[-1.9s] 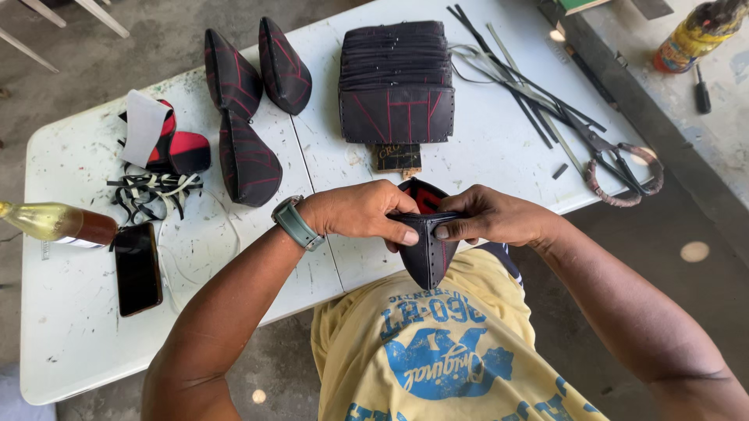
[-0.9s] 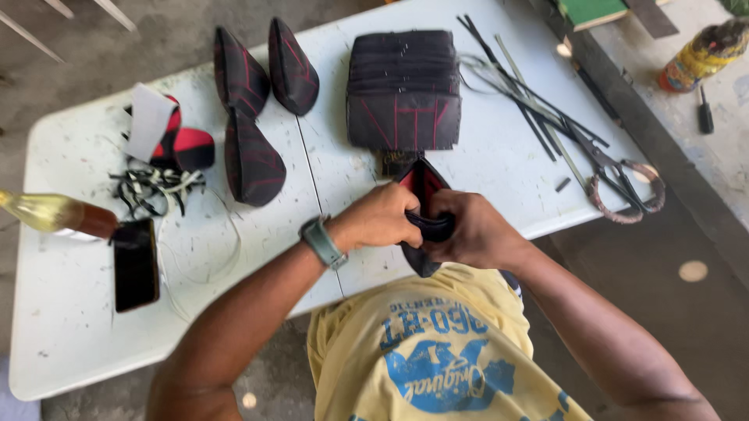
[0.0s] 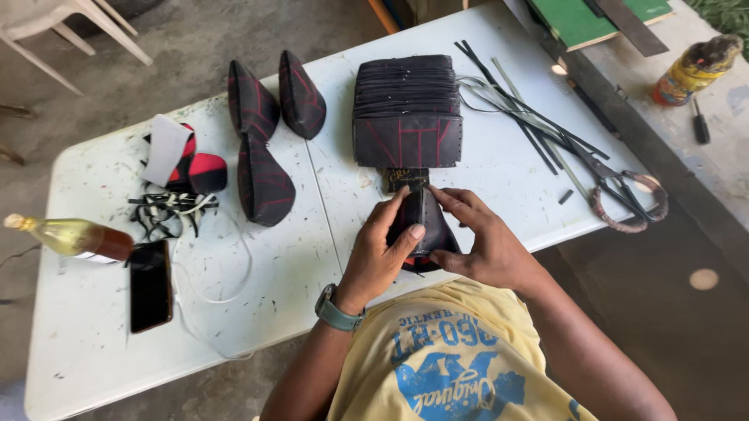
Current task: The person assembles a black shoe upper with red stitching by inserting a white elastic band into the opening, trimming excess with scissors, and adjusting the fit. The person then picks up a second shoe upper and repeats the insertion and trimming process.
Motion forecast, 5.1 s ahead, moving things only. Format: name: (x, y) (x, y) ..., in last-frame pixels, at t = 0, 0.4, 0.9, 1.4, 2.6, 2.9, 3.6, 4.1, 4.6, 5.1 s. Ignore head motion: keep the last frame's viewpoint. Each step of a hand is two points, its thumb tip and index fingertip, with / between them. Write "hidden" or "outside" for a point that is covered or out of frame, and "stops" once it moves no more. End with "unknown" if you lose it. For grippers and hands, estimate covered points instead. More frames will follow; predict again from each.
black shoe upper with red stitching: (421, 228) (423, 233) (430, 239) (426, 228) (427, 232) (429, 234) (430, 248) (422, 249) (427, 245) (402, 226)
left hand: (422, 225)/(406, 184) (411, 212)/(407, 191) (415, 211)/(417, 199) (417, 249)/(399, 205) (435, 252)/(417, 231) (434, 255)/(414, 235) (433, 277)/(415, 247) (428, 282)/(413, 247) (430, 279)/(419, 243) (384, 243)/(368, 206)
right hand: (431, 257)/(429, 187) (427, 222)/(427, 191) (438, 209)/(436, 214) (453, 205)/(456, 211) (451, 252)/(448, 228) (448, 253)/(447, 230) (447, 272)/(442, 252) (442, 280)/(437, 254) (443, 278)/(441, 256) (430, 265)/(430, 232)

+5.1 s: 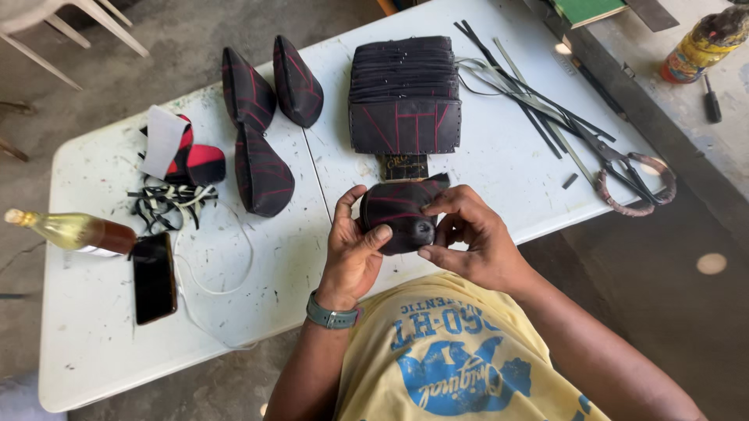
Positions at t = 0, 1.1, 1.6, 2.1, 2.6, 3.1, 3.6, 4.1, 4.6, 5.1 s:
black shoe upper with red stitching: (400, 214) (371, 215) (387, 207) (417, 252) (417, 266) (417, 273) (413, 263) (411, 268) (418, 273) (415, 275)
left hand: (382, 232)/(367, 195) (395, 250)/(395, 220) (413, 269)/(416, 232) (417, 233)/(399, 179) (406, 236)/(406, 196) (410, 239)/(401, 205) (400, 207)/(402, 172) (398, 217)/(397, 177) (401, 218)/(408, 205) (402, 220)/(398, 206)
right hand: (429, 253)/(429, 220) (423, 238)/(420, 228) (450, 216)/(443, 171) (424, 246)/(418, 198) (426, 234)/(419, 199) (421, 242)/(415, 205) (423, 219)/(416, 191) (416, 219)/(406, 186) (425, 216)/(416, 211) (416, 221)/(414, 200)

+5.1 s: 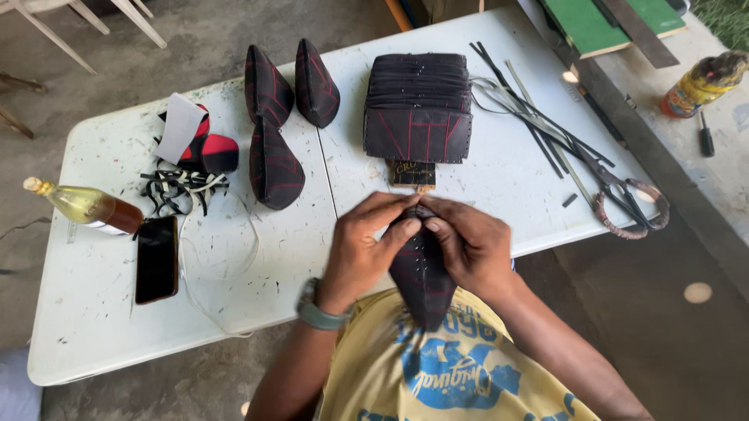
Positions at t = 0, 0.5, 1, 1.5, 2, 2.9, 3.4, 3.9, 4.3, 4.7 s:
black shoe upper with red stitching: (423, 267) (435, 244) (446, 235) (443, 227) (442, 230) (434, 198) (426, 213) (438, 227) (439, 233) (439, 216)
left hand: (416, 213)/(412, 200) (432, 249)/(432, 243) (446, 237)/(425, 237) (440, 235)/(428, 232) (437, 250)/(430, 230) (427, 214)/(432, 200) (407, 232)/(401, 209) (431, 204)/(432, 185) (435, 202)/(435, 188) (422, 236)/(401, 195)
right hand: (427, 216)/(427, 197) (451, 254)/(437, 211) (454, 240)/(467, 246) (459, 235)/(461, 241) (454, 230)/(444, 219) (465, 220)/(478, 173) (444, 215)/(446, 188) (444, 209)/(446, 207) (444, 203)/(448, 214) (474, 190)/(476, 204)

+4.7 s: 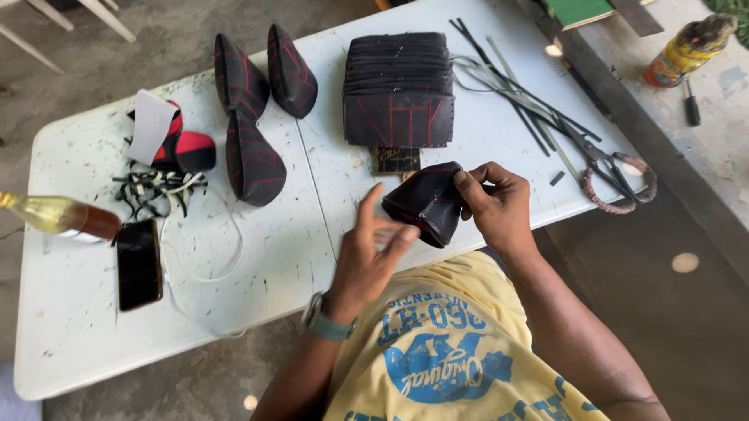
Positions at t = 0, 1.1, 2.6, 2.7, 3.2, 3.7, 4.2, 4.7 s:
black shoe upper with red stitching: (424, 205) (417, 221) (402, 231) (401, 232) (381, 209) (384, 235) (394, 234) (401, 257)
left hand: (407, 227)/(383, 186) (420, 248)/(407, 212) (385, 229)/(411, 207) (388, 234)/(411, 208) (400, 237)/(398, 201) (412, 248)/(407, 217) (400, 246)/(410, 214) (407, 259)/(420, 234)
right hand: (458, 175)/(460, 190) (444, 243)/(434, 223) (419, 241)/(414, 210) (426, 239)/(421, 205) (434, 222)/(436, 213) (440, 227)/(443, 218) (440, 234)/(424, 218) (443, 256)/(430, 237)

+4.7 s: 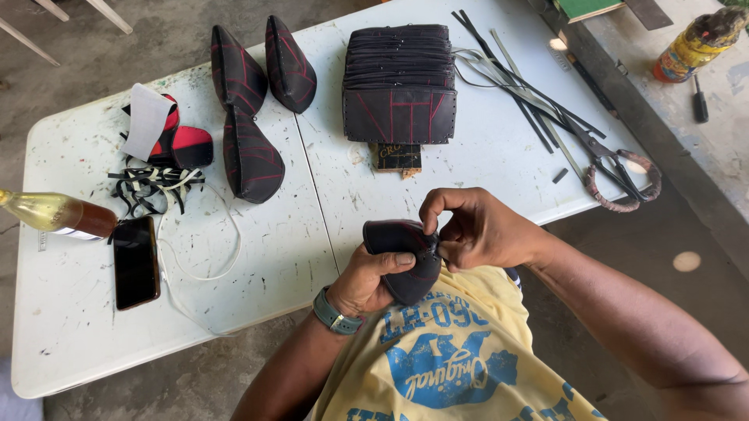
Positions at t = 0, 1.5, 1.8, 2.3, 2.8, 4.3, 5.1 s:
black shoe upper with red stitching: (401, 257) (366, 202) (357, 197) (374, 213) (357, 205) (390, 199) (409, 201)
left hand: (407, 259)/(420, 233) (385, 237)/(384, 207) (391, 235)/(393, 213) (365, 230)/(376, 201) (377, 237)/(379, 209) (404, 240)/(398, 214) (441, 240)/(433, 222)
right hand: (445, 257)/(431, 237) (431, 224)/(430, 218) (430, 233)/(434, 224) (408, 223)/(404, 219) (412, 240)/(413, 228) (491, 228)/(495, 226) (471, 224)/(479, 228)

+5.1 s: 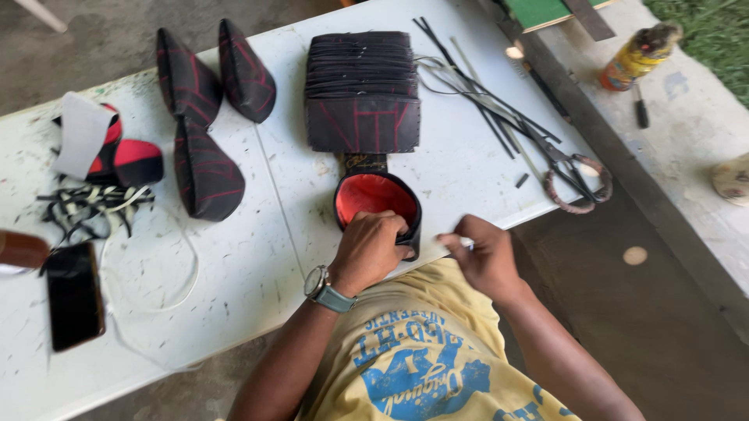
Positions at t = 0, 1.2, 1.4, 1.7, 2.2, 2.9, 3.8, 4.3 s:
black shoe upper with red stitching: (378, 214) (374, 216) (368, 218) (366, 231) (376, 287) (434, 250) (430, 263) (362, 320)
white and black elastic strip: hidden hidden hidden hidden (482, 57) (412, 172) (393, 186) (331, 225)
bunch of black and grey strips: (487, 103) (487, 103) (490, 93) (490, 95) (485, 94) (487, 128) (487, 128) (487, 118)
left hand: (412, 252)/(404, 234) (411, 256)/(401, 236) (397, 260)/(388, 204) (361, 259)/(364, 231) (376, 266)/(381, 247) (390, 177)/(410, 176) (379, 199)/(398, 187) (306, 262)/(328, 262)
right hand: (441, 235)/(449, 238) (417, 219)/(412, 204) (478, 88)/(493, 80) (507, 55)/(510, 57) (518, 39)/(517, 42) (417, 187)/(410, 169) (406, 206)/(395, 182) (476, 82)/(472, 80)

